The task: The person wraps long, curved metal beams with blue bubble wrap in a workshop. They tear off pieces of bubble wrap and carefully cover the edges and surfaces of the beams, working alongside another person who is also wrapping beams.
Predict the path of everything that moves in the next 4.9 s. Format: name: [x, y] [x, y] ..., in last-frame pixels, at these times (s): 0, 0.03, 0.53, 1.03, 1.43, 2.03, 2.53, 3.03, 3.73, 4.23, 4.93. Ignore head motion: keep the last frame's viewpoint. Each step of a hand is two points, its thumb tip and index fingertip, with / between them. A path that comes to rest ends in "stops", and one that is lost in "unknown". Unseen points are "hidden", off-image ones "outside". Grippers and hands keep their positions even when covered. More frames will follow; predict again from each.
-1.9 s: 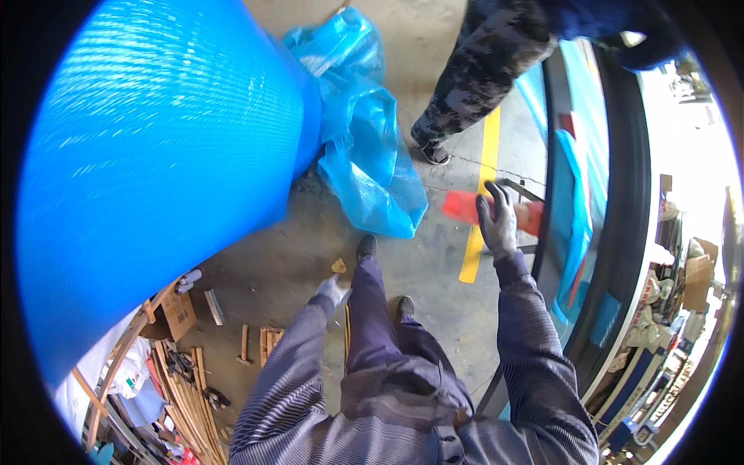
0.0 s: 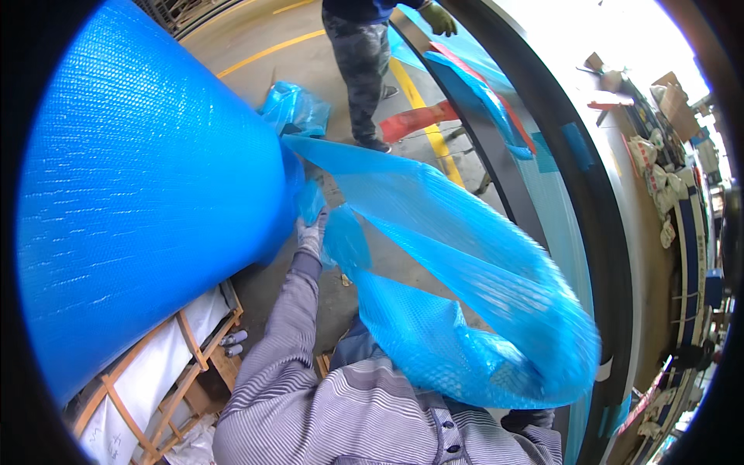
long blue bubble wrap strip: [488, 279] [495, 281] [515, 287] [483, 327] [501, 454] outside outside outside outside outside outside
left hand: [331, 215]/[327, 210] [326, 215]/[320, 213] [430, 379]/[453, 367] [464, 319]/[476, 302] [410, 421]/[419, 415] outside outside outside outside outside outside
right hand: [564, 330]/[565, 302] [575, 336]/[581, 307] [562, 327]/[612, 292] [489, 454]/[498, 429] outside outside outside outside outside outside outside

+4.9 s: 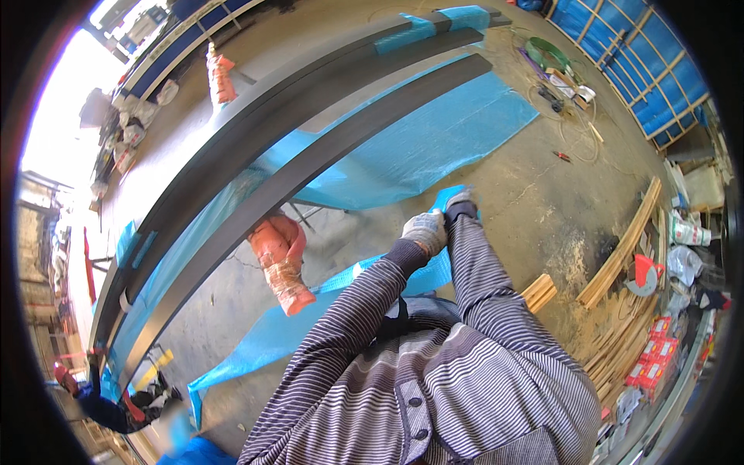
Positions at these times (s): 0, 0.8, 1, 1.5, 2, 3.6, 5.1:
long blue bubble wrap strip: [325, 296] [360, 259] [340, 261] [316, 311] [272, 358] [332, 253] [255, 361]
small blue bubble wrap piece: hidden hidden hidden hidden [435, 81] [405, 171] [405, 171]
left hand: [446, 227]/[433, 221] [361, 225]/[362, 218] [338, 219]/[311, 195] [421, 214]/[419, 218] [241, 336]/[229, 325] [308, 258]/[304, 250] [322, 271]/[326, 250]
right hand: [441, 195]/[448, 197] [378, 193]/[367, 195] [361, 168]/[350, 167] [398, 151]/[403, 147] [410, 112]/[419, 102] [473, 82]/[472, 75] [365, 218]/[341, 221]

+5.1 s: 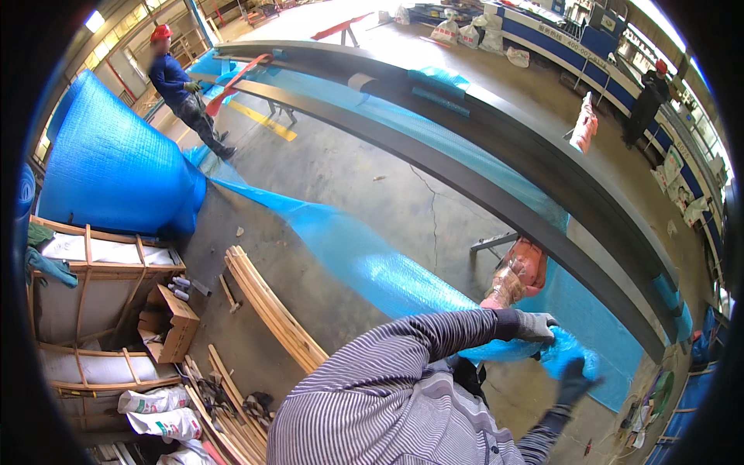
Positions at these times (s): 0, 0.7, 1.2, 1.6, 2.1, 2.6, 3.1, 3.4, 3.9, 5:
long blue bubble wrap strip: [389, 279] [371, 277] [333, 252] [399, 300] stops
blue bubble wrap piece: hidden hidden [542, 376] [589, 361] [611, 360] [644, 355] [694, 379] [699, 351] [677, 328] [665, 327]
left hand: [551, 346]/[556, 337] [514, 347]/[508, 341] [425, 339]/[434, 313] [585, 359]/[598, 333] [579, 348]/[588, 337] [590, 336]/[591, 326] [662, 383]/[665, 370] [674, 360]/[670, 352] [667, 336]/[667, 326] [660, 335]/[664, 323]
right hand: [609, 369]/[594, 348] [551, 318]/[537, 311] [600, 365]/[591, 366] [515, 372]/[514, 352] [630, 379]/[631, 356] [667, 372]/[666, 365] unknown

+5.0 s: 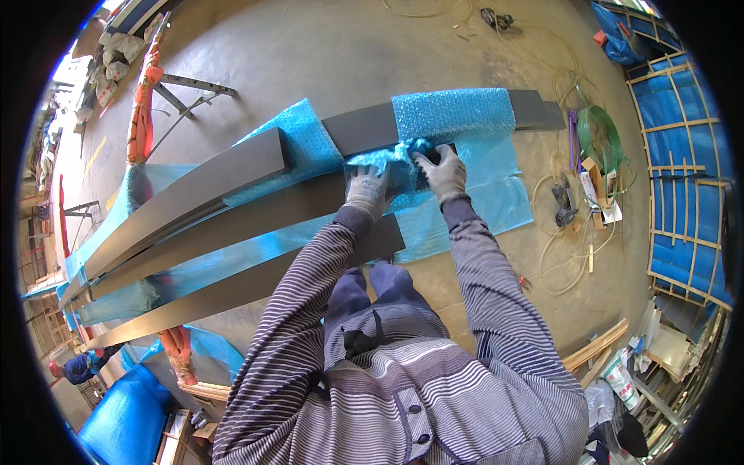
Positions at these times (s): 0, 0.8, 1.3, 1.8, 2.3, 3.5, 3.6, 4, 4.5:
long dark metal beam: [192, 306] [192, 306] [192, 306] [172, 330] [180, 345] [133, 362] [134, 369] [122, 365] [123, 326]
left hand: [394, 196]/[390, 165] [401, 202]/[390, 167] [380, 196]/[370, 181] [388, 219]/[378, 184] [354, 215]/[343, 185] [278, 286]/[286, 273] [284, 304]/[288, 287] [279, 302]/[294, 282] [270, 223]/[276, 220]
right hand: [419, 158]/[435, 153] [406, 182]/[405, 165] [418, 192]/[420, 182] [407, 225]/[410, 220] [410, 263]/[419, 256] [448, 191]/[452, 185] [452, 208]/[460, 195] [452, 207]/[466, 188] [426, 157]/[429, 155]

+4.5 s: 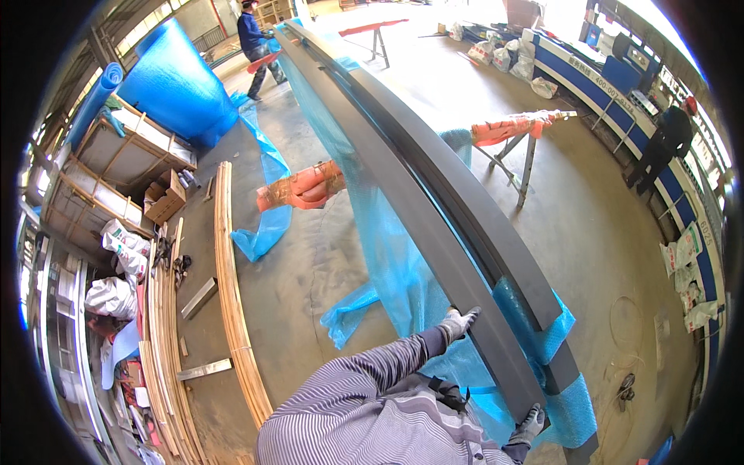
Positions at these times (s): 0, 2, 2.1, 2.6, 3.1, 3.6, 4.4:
blue bubble wrap piece: [494, 401] [494, 401] [494, 401] [496, 399] [507, 418] [531, 395] [546, 388]
long dark metal beam: [370, 151] [458, 231] [458, 232] [437, 214] [432, 204] stops
left hand: [480, 312]/[473, 311] [498, 337]/[495, 341] [499, 337]/[497, 340] [493, 346]/[480, 341] [509, 391]/[504, 395] [551, 346]/[546, 368] [557, 344]/[549, 366]
right hand: [539, 405]/[538, 405] [541, 411]/[529, 421] [541, 409]/[529, 420] [501, 419]/[506, 412] [558, 439]/[528, 423] [560, 441]/[529, 417] [584, 403]/[572, 383]

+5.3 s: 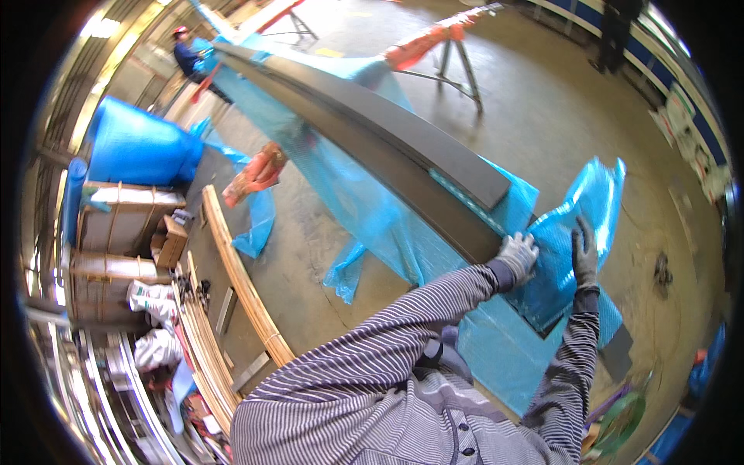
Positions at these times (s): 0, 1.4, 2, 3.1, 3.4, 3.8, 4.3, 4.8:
small blue bubble wrap piece: [345, 271] [345, 271] [345, 271] [271, 277] [256, 211] [235, 197] [252, 154] [290, 119]
blue bubble wrap piece: [567, 244] [510, 262] [510, 262] [510, 262] [510, 262] [510, 262] [510, 262] hidden
left hand: [531, 275]/[531, 249] [285, 330]/[288, 331] [254, 329]/[259, 332] [212, 249]/[223, 246] [186, 191]/[192, 185] [171, 183]/[182, 178] [194, 140]/[200, 136] [229, 85]/[235, 82]
right hand: [574, 231]/[580, 218] [299, 269]/[308, 265] [238, 180]/[242, 179] [205, 251]/[207, 248] [215, 192]/[206, 205] [208, 148]/[200, 161] [203, 131]/[207, 127] [226, 96]/[232, 95]

